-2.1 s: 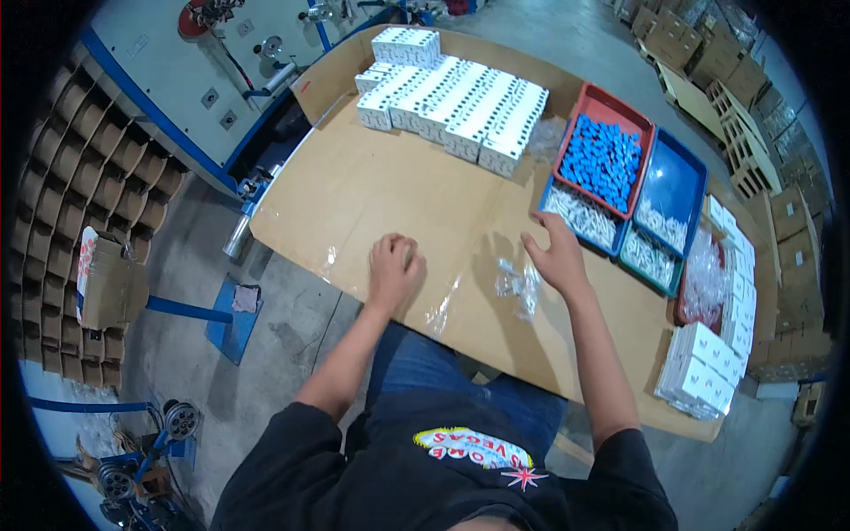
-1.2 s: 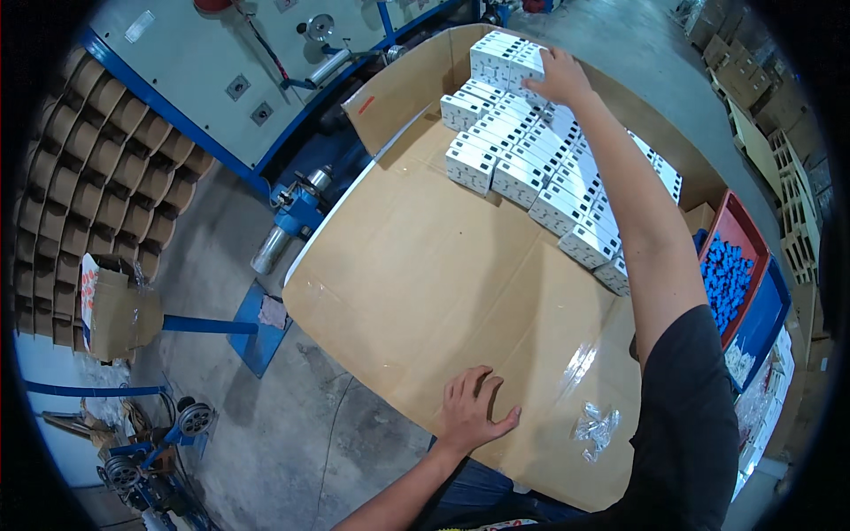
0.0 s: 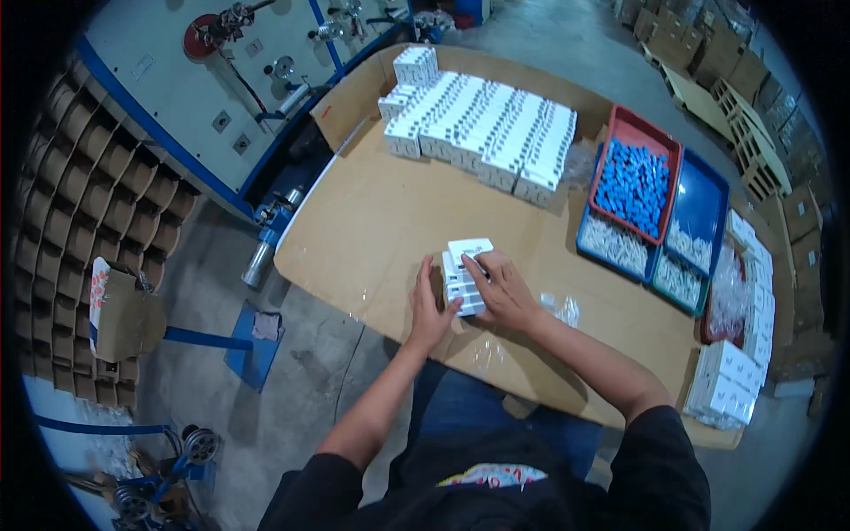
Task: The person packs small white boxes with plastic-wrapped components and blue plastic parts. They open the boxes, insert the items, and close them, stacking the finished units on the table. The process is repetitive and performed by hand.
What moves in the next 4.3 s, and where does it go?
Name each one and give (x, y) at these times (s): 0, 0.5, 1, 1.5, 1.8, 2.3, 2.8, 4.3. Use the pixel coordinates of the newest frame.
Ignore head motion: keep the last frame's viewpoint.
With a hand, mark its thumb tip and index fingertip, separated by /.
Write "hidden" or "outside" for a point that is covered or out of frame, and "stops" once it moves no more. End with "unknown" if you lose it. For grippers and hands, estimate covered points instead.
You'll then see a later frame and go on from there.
small white box base: (470, 258) (480, 289) (503, 329) (541, 371) (541, 368) (539, 373) (532, 367) (533, 374)
white box lid with logo: (470, 250) (492, 296) (526, 355) (573, 386) (572, 381) (596, 370) (620, 370) (620, 370)
small white box base: (458, 273) (468, 302) (476, 315) stops
small white box base: (461, 287) (464, 310) (473, 323) stops
small white box base: (464, 299) (464, 319) (474, 333) stops
small white box with logo: (466, 309) (464, 326) (474, 339) stops
left hand: (461, 293)/(427, 257) (480, 320)/(451, 278) (445, 321)/(438, 304) (536, 345)/(558, 354) (531, 347)/(551, 354) (526, 350)/(554, 356) (538, 375)/(546, 338) (542, 361)/(553, 356)
right hand: (477, 303)/(465, 259) (471, 316)/(492, 288) (501, 347)/(503, 300) (531, 386)/(546, 350) (532, 383)/(546, 352) (573, 358)/(570, 339) (551, 362)/(557, 351) (546, 367)/(544, 364)

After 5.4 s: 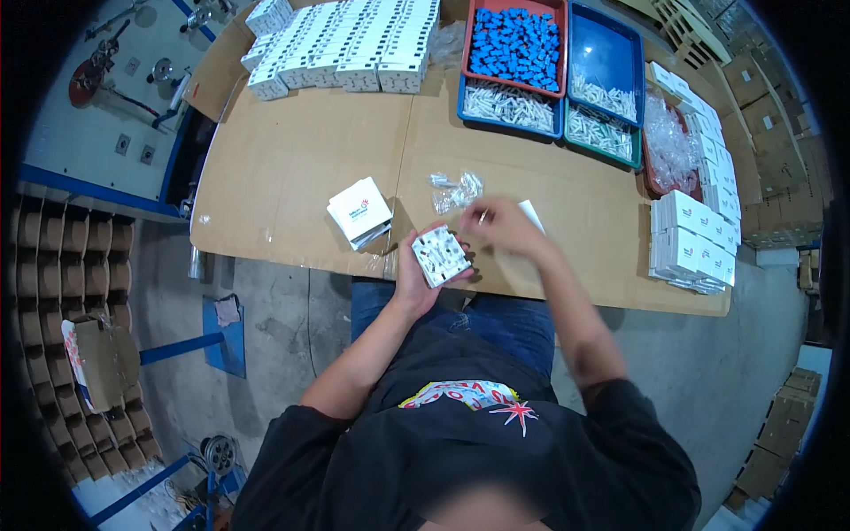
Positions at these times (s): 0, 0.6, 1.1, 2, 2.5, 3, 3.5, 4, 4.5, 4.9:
small white box base: (440, 256) (437, 255) (433, 259) (448, 262) (449, 266) (444, 263) (447, 262) (453, 265) (455, 265) (459, 268)
white box lid with logo: (530, 215) (530, 215) (516, 224) (467, 265) (456, 267) (455, 265) (459, 267) (474, 256) (461, 264) (464, 266)
left hand: (414, 231)/(446, 223) (405, 225)/(435, 223) (400, 227)/(445, 229) (436, 231)/(470, 239) (437, 233)/(468, 240) (432, 234)/(461, 237) (438, 234)/(464, 239) (440, 236)/(470, 245) (441, 238)/(466, 243) (443, 239)/(464, 251)
right hand: (466, 219)/(470, 219) (450, 241)/(450, 237) (511, 232)/(525, 199) (458, 284)/(461, 241) (449, 291)/(451, 246) (451, 291)/(458, 246) (455, 290)/(462, 248) (465, 275)/(477, 235) (451, 287)/(458, 247) (455, 288)/(464, 244)

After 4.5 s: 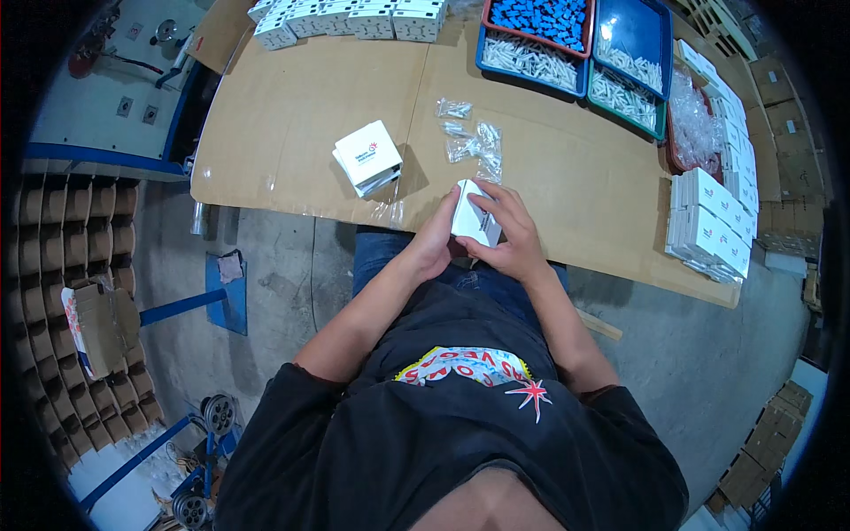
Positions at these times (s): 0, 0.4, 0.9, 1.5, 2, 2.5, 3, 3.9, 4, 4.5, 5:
small white box base: (469, 216) (473, 220) (516, 197) (526, 194) stops
white box lid with logo: (477, 214) (478, 218) (517, 193) (526, 190) stops
small white box base: (368, 158) (368, 158) (375, 156) (453, 197) (451, 222) (450, 219) (461, 214) (452, 208) (450, 206) (457, 215) (448, 205)
white box lid with logo: (368, 151) (368, 151) (374, 149) (455, 189) (455, 220) (459, 216) (581, 174) stops
small blue plastic part: hidden hidden hidden hidden hidden hidden (478, 193) (468, 188) (466, 188) (472, 199) (495, 197)
left hand: (455, 188)/(481, 196) (457, 190)/(477, 205) (379, 180)/(352, 131) (465, 236)/(447, 158) (428, 184)/(468, 192) (432, 192)/(466, 192) (454, 201)/(473, 181) (464, 220)/(457, 182) (462, 219)/(454, 185) (473, 231)/(469, 190) (464, 207)/(464, 188)
right hand: (462, 241)/(473, 198) (466, 242)/(479, 196) (503, 209)/(529, 170) (441, 211)/(459, 160) (440, 244)/(441, 185) (448, 230)/(452, 183) (568, 172)/(590, 156) (461, 195)/(457, 186) (459, 195)/(456, 185) (465, 202)/(463, 198) (460, 197)/(458, 191)

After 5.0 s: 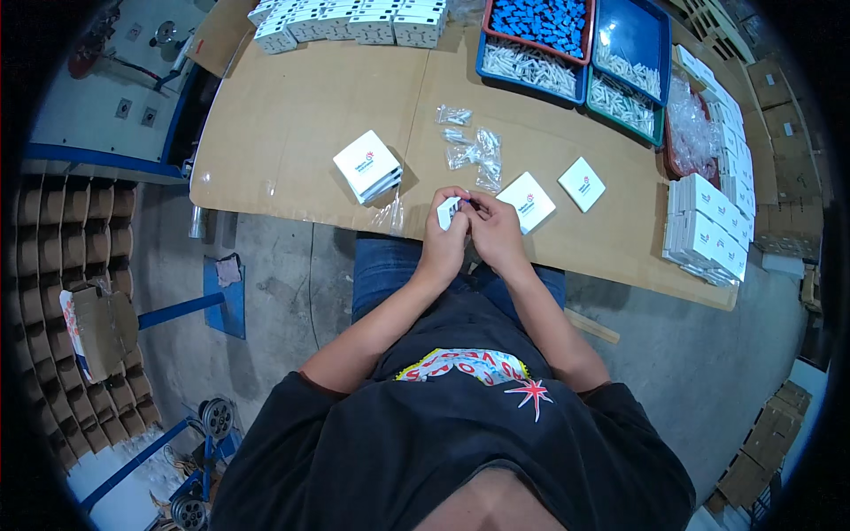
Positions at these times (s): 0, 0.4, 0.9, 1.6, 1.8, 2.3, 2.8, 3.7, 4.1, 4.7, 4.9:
small white box base: (449, 212) (457, 220) (451, 219) (452, 201) (448, 188) (439, 177) stops
small white box base: (367, 166) (367, 166) (367, 166) (367, 166) (367, 166) (359, 162) (436, 230) (443, 216) (453, 219) (510, 189) (510, 195)
white box lid with logo: (365, 161) (365, 161) (365, 161) (365, 161) (365, 161) (356, 155) (439, 227) (511, 191) (487, 209) (460, 189) (465, 175)
small blue plastic part: (495, 205) (514, 203) hidden hidden hidden hidden hidden hidden hidden hidden hidden
small blue plastic part: hidden hidden hidden hidden hidden hidden hidden (458, 188) (468, 195) (527, 170) (524, 173)
small clear bag of components: hidden (462, 208) (448, 213) (494, 173) (479, 158) hidden hidden hidden hidden hidden hidden
left hand: (464, 214)/(464, 196) (452, 216)/(456, 193) (445, 213)/(448, 187) (447, 188)/(444, 181) (453, 187)/(427, 169) (437, 252)/(432, 231) (409, 196)/(451, 203) (443, 211)/(455, 193) (453, 222)/(463, 203) (464, 178)/(464, 169) (462, 174)/(453, 149)
right hand: (461, 204)/(458, 198) (499, 195)/(496, 196) (574, 34)/(558, 31) (502, 172)/(506, 165) (465, 155)/(470, 134) (351, 183)/(354, 138) (427, 254)/(427, 199) (517, 185)/(513, 171) (491, 183)/(490, 177) (519, 174)/(524, 170) (516, 181)/(522, 168)

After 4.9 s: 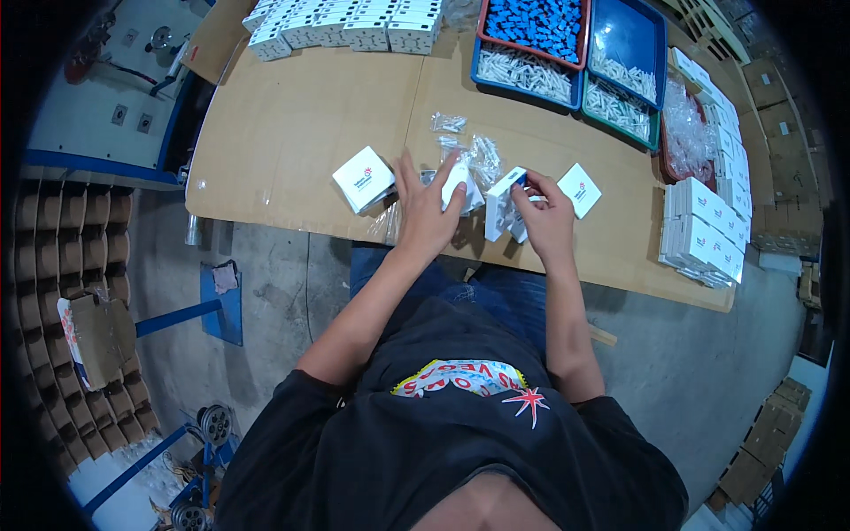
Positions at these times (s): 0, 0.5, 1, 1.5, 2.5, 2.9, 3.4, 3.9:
small white box base: (505, 203) (465, 248) (464, 238) (459, 235) (450, 234) (514, 203) (528, 206) (528, 206)
small white box base: (364, 181) (364, 181) (364, 181) (364, 181) (364, 181) (365, 180) (400, 194) (454, 217)
white box lid with logo: (363, 175) (363, 175) (363, 175) (363, 175) (363, 175) (364, 174) (400, 186) (460, 210)
small blue plastic part: (519, 181) (459, 223) (491, 191) hidden hidden hidden hidden hidden
left hand: (457, 182)/(447, 157) (449, 203)/(480, 216) (437, 195)/(479, 199) (434, 198)/(474, 205) (427, 206)/(460, 209) (398, 204)/(363, 175) (409, 214)/(376, 163) (439, 233)/(393, 177)
right hand: (511, 189)/(517, 175) (461, 239)/(462, 211) (487, 206)/(491, 176) (528, 58)/(538, 41) (460, 226)/(467, 176) (502, 226)/(520, 182) (451, 213)/(470, 169) (446, 231)/(453, 182)

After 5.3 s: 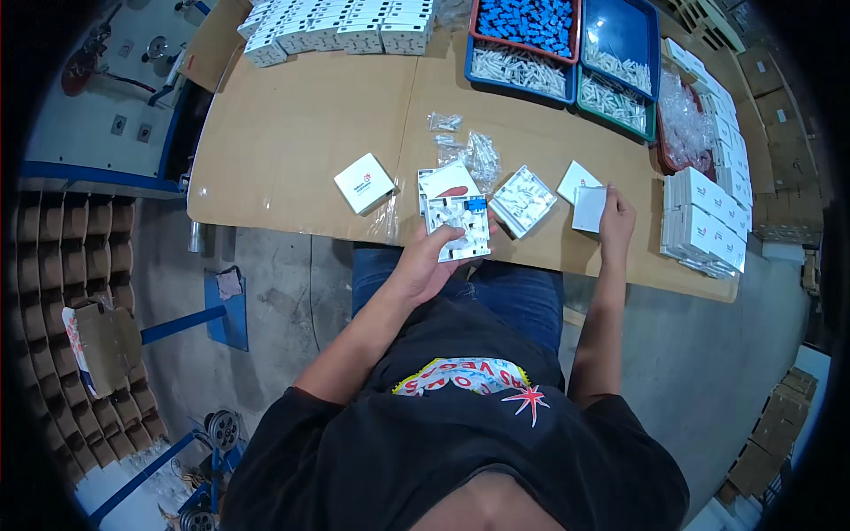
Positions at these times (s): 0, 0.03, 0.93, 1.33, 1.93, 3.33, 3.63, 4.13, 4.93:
small white box base: (458, 227) (458, 227) (435, 217) (422, 214) (432, 227) (582, 184) stops
small white box with logo: (364, 183) (364, 183) (364, 183) (364, 183) (364, 183) (363, 181) (416, 199) (440, 241) (435, 237)
small blue plastic part: (475, 204) (475, 205) (475, 200) (506, 172) hidden hidden hidden hidden hidden
left hand: (461, 231)/(468, 194) (461, 233)/(468, 194) (435, 225)/(429, 187) (434, 221)/(427, 183) (432, 214)/(439, 193) (374, 204)/(339, 170) (425, 232)/(397, 183) (410, 201)/(450, 209) (407, 207)/(450, 206)
right hand: (610, 186)/(603, 189) (610, 186)/(606, 189) (466, 207)/(465, 204) (501, 173)/(507, 156) (445, 239)/(451, 228) (571, 181)/(599, 171) (448, 216)/(463, 175) (437, 258)/(433, 207) (424, 269)/(429, 209)

